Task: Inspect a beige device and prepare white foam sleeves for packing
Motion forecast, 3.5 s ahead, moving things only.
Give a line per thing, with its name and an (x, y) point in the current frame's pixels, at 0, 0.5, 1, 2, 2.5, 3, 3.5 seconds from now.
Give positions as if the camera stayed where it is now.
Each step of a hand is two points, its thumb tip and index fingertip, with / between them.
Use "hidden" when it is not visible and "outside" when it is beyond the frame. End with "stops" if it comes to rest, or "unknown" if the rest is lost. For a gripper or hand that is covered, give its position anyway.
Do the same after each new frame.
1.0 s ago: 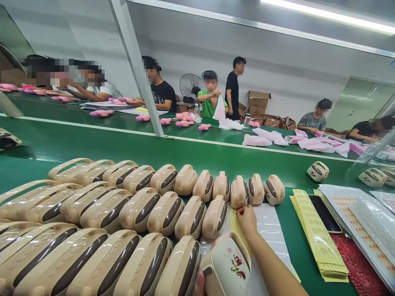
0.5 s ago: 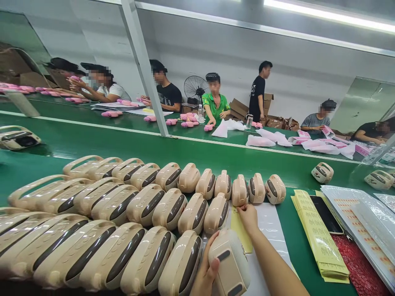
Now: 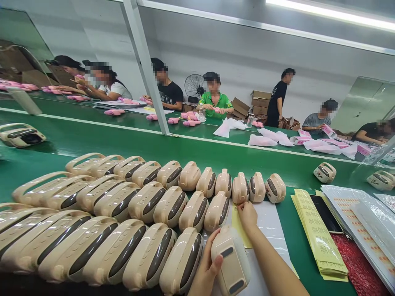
beige device with cartoon print: (230, 260) (232, 259) (238, 251) (230, 260) (231, 259) (277, 226) (309, 203)
left hand: (216, 253)/(219, 231) (223, 243)/(222, 229) (228, 231)/(227, 222) (209, 243)/(227, 239) (216, 255)/(226, 242) unknown
right hand: (239, 207)/(238, 209) (237, 199)/(242, 208) (239, 241)/(247, 246) (250, 201)/(249, 205) (246, 202)/(247, 202) (252, 220)/(248, 224) (314, 202)/(312, 202)

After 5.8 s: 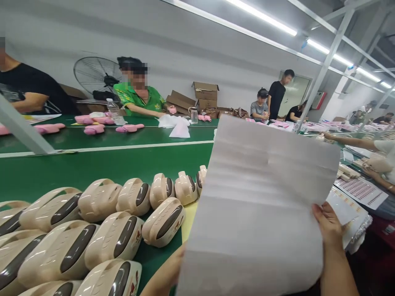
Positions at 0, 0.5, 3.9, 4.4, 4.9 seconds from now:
large glossy white sheet: (259, 210) (250, 239) hidden hidden (241, 229)
clear plastic film: hidden hidden (325, 181) (299, 116) (286, 175)
left hand: (191, 243)/(207, 227) (180, 211)/(199, 202) unknown
right hand: (311, 205)/(313, 209) (287, 212)/(288, 217) (331, 176)/(328, 178) (320, 93)/(308, 96) (294, 174)/(295, 182)

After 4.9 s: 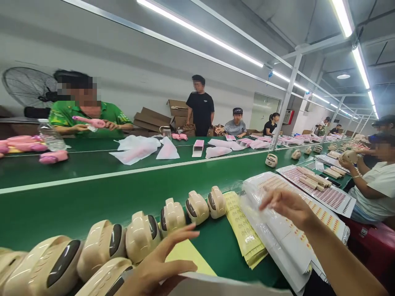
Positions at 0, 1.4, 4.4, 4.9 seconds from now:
large glossy white sheet: (216, 287) (225, 284) (242, 275) (213, 292)
yellow backing strip: hidden hidden (198, 295) (222, 275)
left hand: (185, 273)/(199, 280) (219, 243)/(215, 247) unknown
right hand: (270, 204)/(272, 213) (264, 262)/(251, 251) (287, 242)/(282, 225) (259, 254)/(251, 222)

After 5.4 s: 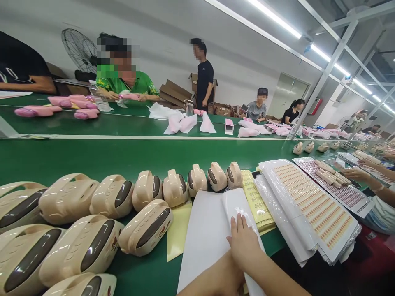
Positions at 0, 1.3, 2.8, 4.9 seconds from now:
large glossy white sheet: (216, 234) (212, 233) (228, 220) (316, 270)
right hand: (231, 237)/(229, 218) (224, 256)/(215, 242) (290, 227)/(279, 217) (291, 210)/(295, 219)

